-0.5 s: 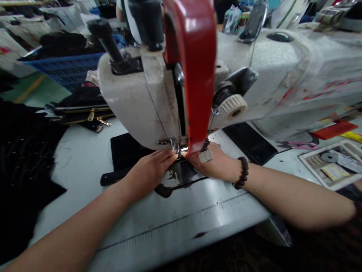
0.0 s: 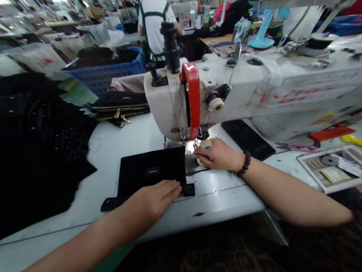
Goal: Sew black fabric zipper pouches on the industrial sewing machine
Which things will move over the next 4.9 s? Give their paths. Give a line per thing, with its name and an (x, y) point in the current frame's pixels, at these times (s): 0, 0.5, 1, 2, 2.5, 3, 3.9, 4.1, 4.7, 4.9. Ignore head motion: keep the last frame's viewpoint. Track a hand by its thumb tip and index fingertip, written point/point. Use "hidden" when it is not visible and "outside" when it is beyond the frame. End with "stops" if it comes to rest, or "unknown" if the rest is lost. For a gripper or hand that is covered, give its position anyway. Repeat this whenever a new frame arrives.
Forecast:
black fabric zipper pouch with label: (153, 177) (119, 230) (121, 225) (133, 237) (136, 233) (143, 232) (140, 237) (141, 237) (134, 260) (89, 253)
left hand: (159, 202)/(181, 194) (113, 183)/(127, 155) (118, 188)/(132, 164) (134, 201)/(146, 178) (139, 196)/(149, 175) (150, 198)/(160, 171) (141, 200)/(144, 202) (144, 203)/(150, 200) (123, 260)/(134, 256) outside
right hand: (197, 157)/(195, 157) (175, 205)/(184, 212) (169, 195)/(170, 191) (156, 209)/(146, 200) (155, 203)/(155, 188) (156, 201)/(157, 198) (157, 204)/(149, 206) (161, 200)/(151, 207) (160, 226)/(152, 249) (159, 223)/(146, 247)

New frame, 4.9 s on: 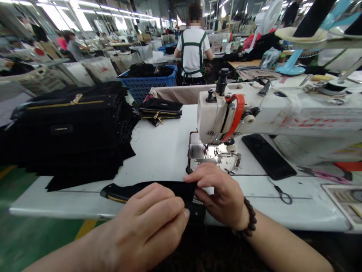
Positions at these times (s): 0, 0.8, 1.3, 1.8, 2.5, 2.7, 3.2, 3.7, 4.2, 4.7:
black fabric zipper pouch with label: (161, 189) (167, 186) (167, 184) (174, 180) (169, 204) (169, 205) (169, 207) (174, 182) (173, 167) (180, 156)
left hand: (179, 224)/(188, 224) (192, 223)/(199, 218) (197, 220)/(203, 216) (182, 197)/(192, 191) (181, 170)/(180, 165) (180, 170)/(181, 164) (180, 173)/(182, 169) (177, 172)/(183, 168) (193, 183)/(198, 177) (202, 170)/(204, 161)
right hand: (198, 188)/(195, 194) (196, 205)/(200, 203) (201, 200)/(205, 207) (207, 193)/(206, 201) (195, 186)/(191, 172) (195, 186)/(189, 170) (193, 189)/(187, 174) (194, 174)/(192, 178) (208, 191)/(211, 191) (214, 169)/(219, 173)

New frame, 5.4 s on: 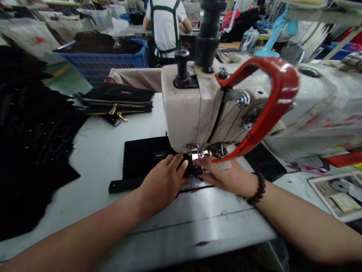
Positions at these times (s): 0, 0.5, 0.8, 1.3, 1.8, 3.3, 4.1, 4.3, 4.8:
left hand: (189, 180)/(188, 163) (189, 180)/(187, 164) (189, 179)/(187, 162) (189, 178)/(187, 162) (188, 179)/(186, 164) (182, 170)/(182, 168) (180, 171)/(183, 173) (179, 175)/(184, 176) (178, 178)/(183, 177)
right hand: (199, 171)/(199, 167) (201, 174)/(195, 169) (200, 173)/(196, 169) (200, 173)/(196, 170) (200, 173)/(194, 169) (200, 166)/(196, 165) (202, 172)/(197, 171) (202, 172)/(199, 174) (203, 173)/(201, 178)

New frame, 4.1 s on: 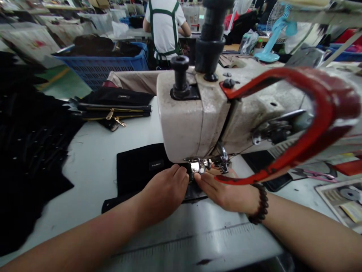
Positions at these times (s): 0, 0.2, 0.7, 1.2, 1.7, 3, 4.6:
black fabric zipper pouch with label: (151, 169) (151, 169) (150, 169) (150, 170) (151, 169) (151, 159) (151, 159)
left hand: (180, 181)/(184, 182) (179, 184)/(184, 185) (178, 188)/(184, 186) (177, 188)/(188, 182) (180, 185)/(188, 178) (182, 177)/(188, 172) (181, 176)/(189, 171)
right hand: (204, 182)/(198, 180) (204, 181)/(200, 183) (205, 183)/(203, 187) (204, 185)/(201, 187) (205, 179)/(200, 183) (209, 170)/(194, 174) (202, 171)/(193, 174)

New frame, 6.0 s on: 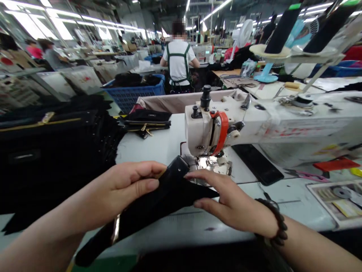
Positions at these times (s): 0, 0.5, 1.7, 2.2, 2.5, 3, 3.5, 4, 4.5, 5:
black fabric zipper pouch with label: (158, 202) (153, 242) (156, 237) (159, 229) (161, 224) (161, 224) (164, 232) (172, 243) (175, 247) (179, 247)
left hand: (161, 184)/(172, 180) (157, 196)/(166, 181) (170, 199)/(175, 187) (169, 190)/(173, 180) (168, 189)/(172, 178) (161, 190)/(164, 185) (157, 195)/(162, 190) (157, 208)/(160, 204) (163, 214)/(169, 215) (166, 211)/(170, 209)
right hand: (197, 203)/(190, 179) (189, 222)/(176, 187) (185, 219)/(185, 205) (185, 208)/(182, 193) (187, 204)/(181, 193) (182, 205)/(173, 199) (179, 204)/(175, 205) (181, 212)/(181, 216) (187, 215)/(182, 225) (190, 217)/(180, 219)

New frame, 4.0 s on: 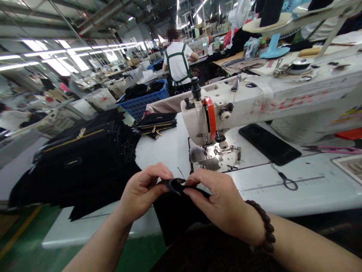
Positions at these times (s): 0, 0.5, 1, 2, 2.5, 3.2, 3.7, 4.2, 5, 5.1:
black fabric zipper pouch with label: (181, 212) (183, 213) (187, 215) (180, 192) (181, 195) (182, 196) (191, 184) (191, 182) (188, 180) (188, 180)
left hand: (167, 187)/(168, 183) (172, 192)/(175, 190) (175, 190)/(177, 186) (203, 232)/(214, 223) (212, 228)/(218, 219) (214, 224)/(218, 216) (225, 207)/(227, 203) (223, 204)/(227, 200) (218, 202)/(222, 198) (218, 203)/(222, 198)
right hand: (188, 190)/(187, 192) (191, 191)/(189, 199) (195, 192)/(186, 194) (225, 223)/(213, 222) (218, 213)/(215, 207) (218, 209)/(217, 207) (225, 190)/(230, 185) (224, 188)/(229, 183) (227, 201)/(224, 191) (227, 201)/(223, 191)

